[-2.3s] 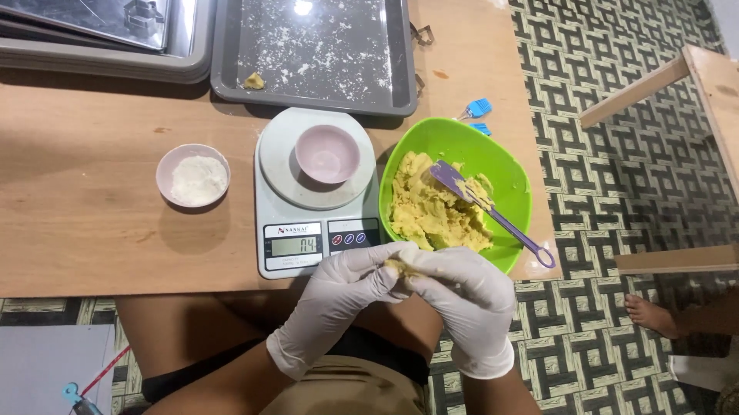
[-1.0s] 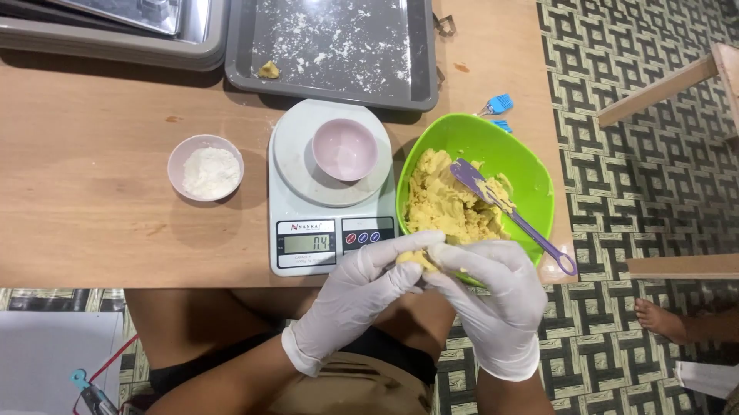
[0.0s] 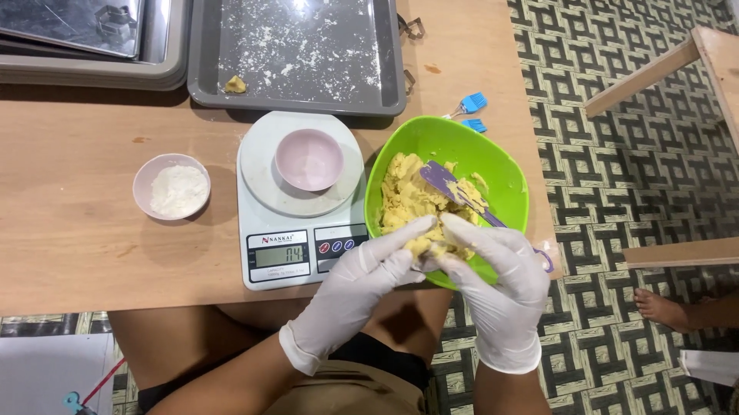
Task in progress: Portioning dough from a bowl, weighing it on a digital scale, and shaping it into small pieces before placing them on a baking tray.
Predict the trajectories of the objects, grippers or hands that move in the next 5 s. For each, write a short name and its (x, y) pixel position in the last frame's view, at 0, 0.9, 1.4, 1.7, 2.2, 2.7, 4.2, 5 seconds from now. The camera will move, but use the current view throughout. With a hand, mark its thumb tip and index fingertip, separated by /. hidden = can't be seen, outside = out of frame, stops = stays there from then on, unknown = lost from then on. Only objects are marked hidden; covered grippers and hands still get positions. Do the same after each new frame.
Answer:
small yellow dough piece: (420, 247) (403, 249) (388, 275) (381, 269) (397, 287) (362, 168) (302, 172) (312, 165)
left hand: (412, 255)/(431, 220) (413, 259)/(422, 226) (399, 282)/(412, 247) (383, 269)/(401, 235) (386, 268)/(420, 240) (160, 268)/(222, 207) (74, 244)/(123, 197) (84, 236)/(125, 196)
right hand: (440, 257)/(459, 223) (461, 250)/(488, 227) (478, 234)/(494, 213) (490, 240)/(498, 216) (395, 288)/(391, 258) (360, 187)/(347, 164) (317, 175)/(315, 178) (312, 166)/(321, 167)

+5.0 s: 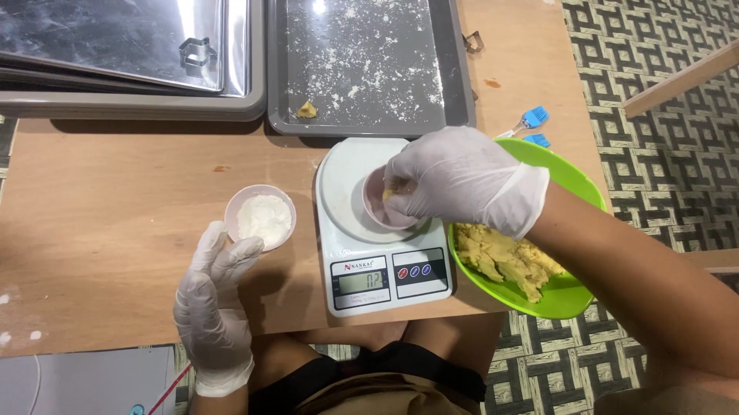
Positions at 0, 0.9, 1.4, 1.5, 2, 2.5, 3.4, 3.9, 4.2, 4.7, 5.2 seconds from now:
small yellow dough piece: (389, 193) (327, 109) (335, 110) stops
small yellow dough piece: hidden hidden hidden hidden hidden hidden (549, 239) (522, 271) (462, 311) (431, 316) (411, 312)
left hand: (195, 277)/(214, 229) (190, 281)/(206, 236) (192, 275)/(208, 230) (196, 275)/(213, 233) (202, 271)/(199, 224) (198, 275)/(194, 224) (198, 271)/(200, 222) (433, 351)/(414, 282) (489, 353)/(471, 277) (444, 327)/(445, 290) (433, 329)/(427, 276)
right hand: (397, 197)/(401, 196) (328, 109)/(326, 106) (402, 54)/(385, 47) (492, 73)/(471, 55) (532, 258)/(522, 250) (519, 262)/(525, 257) (564, 241)/(548, 212) (524, 264)/(516, 248) (465, 303)/(472, 290) (444, 313)/(465, 308) (455, 303)/(472, 291)

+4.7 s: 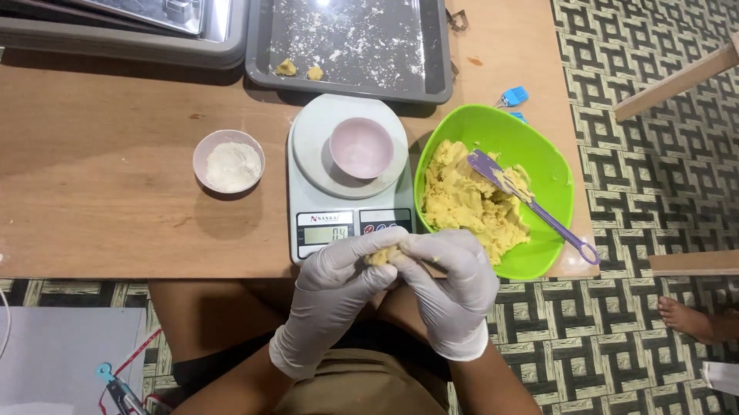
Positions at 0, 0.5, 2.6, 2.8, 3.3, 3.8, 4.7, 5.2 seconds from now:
small yellow dough piece: (383, 256) (367, 255) (365, 239) (355, 264) (351, 262) (349, 268) (368, 267) (359, 253)
purple spatula: (530, 203) (530, 203) (530, 203) (530, 203) (530, 203) (530, 203) (495, 159) (531, 150)
left hand: (394, 266)/(400, 236) (385, 270)/(386, 223) (301, 215)/(389, 201) (301, 218)/(381, 200) (287, 221)/(376, 203) (286, 225)/(372, 211) (312, 222)/(393, 213) (305, 205)/(382, 195)
right hand: (396, 254)/(414, 246) (406, 244)/(421, 229) (386, 257)/(373, 226) (386, 259)/(377, 234) (367, 277)/(347, 250) (495, 202)/(486, 189) (512, 175)/(488, 169) (491, 189)/(485, 175)

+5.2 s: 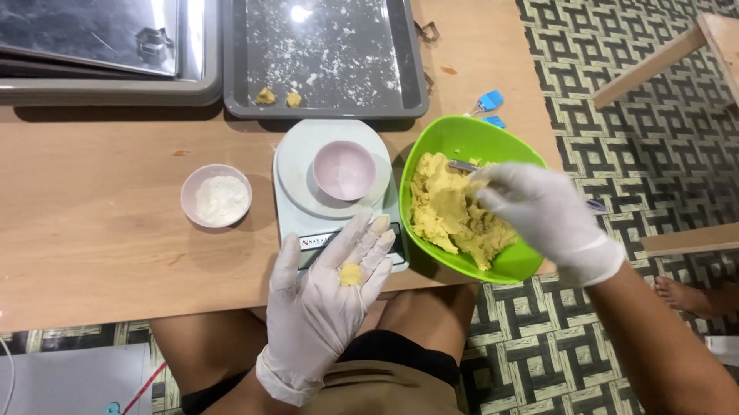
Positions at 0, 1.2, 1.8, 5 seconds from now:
left hand: (293, 234)/(368, 214) (293, 235)/(364, 213) (294, 236)/(365, 215) (282, 245)/(377, 224)
right hand: (474, 195)/(467, 181) (488, 201)/(468, 197) (470, 200)/(462, 185) (380, 305)/(328, 285)

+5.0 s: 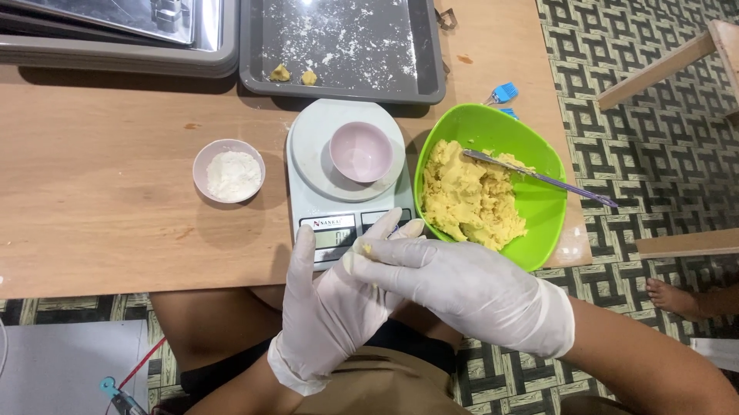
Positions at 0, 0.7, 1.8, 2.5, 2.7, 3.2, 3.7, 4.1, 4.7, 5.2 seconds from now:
small yellow dough piece: (365, 249) (372, 246) (365, 164) (360, 167) (362, 161) (367, 146) (451, 230) (471, 239) (393, 258) (387, 259)
left hand: (307, 226)/(402, 211) (286, 230)/(370, 222) (174, 240)/(193, 197) (167, 245)/(186, 201) (167, 244)/(190, 203) (225, 229)/(227, 197) (452, 235)/(466, 208) (479, 248)/(487, 224) (401, 266)/(410, 247) (394, 266)/(403, 244)
right hand: (399, 293)/(349, 270) (372, 256)/(353, 229) (652, 48)/(615, 48) (385, 168)/(380, 166) (384, 158)/(379, 158) (376, 161)/(378, 170) (460, 239)/(452, 198) (506, 251)/(513, 236) (563, 189)/(550, 172) (598, 153)/(591, 170)

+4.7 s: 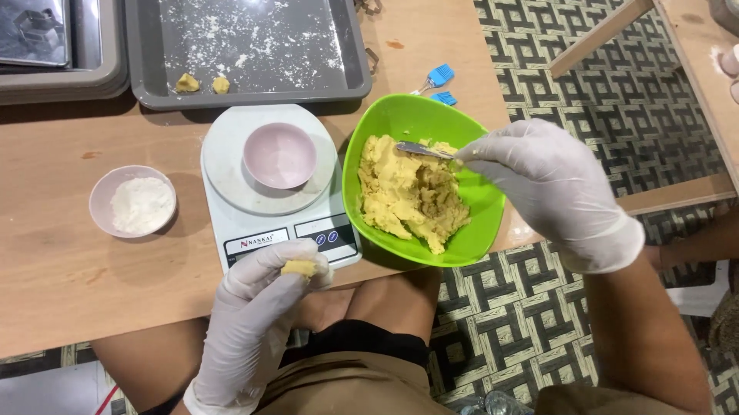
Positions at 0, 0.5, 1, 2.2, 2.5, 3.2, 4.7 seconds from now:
small yellow dough piece: (300, 267) (298, 269) (296, 259) (288, 169) (288, 169) (284, 173) (279, 163)
left hand: (300, 277)/(314, 254) (296, 278)/(309, 251) (288, 272)/(305, 234) outside outside outside (292, 178)/(275, 125)
right hand: (474, 170)/(460, 154) (493, 130)/(493, 148) (420, 186)/(393, 165) unknown

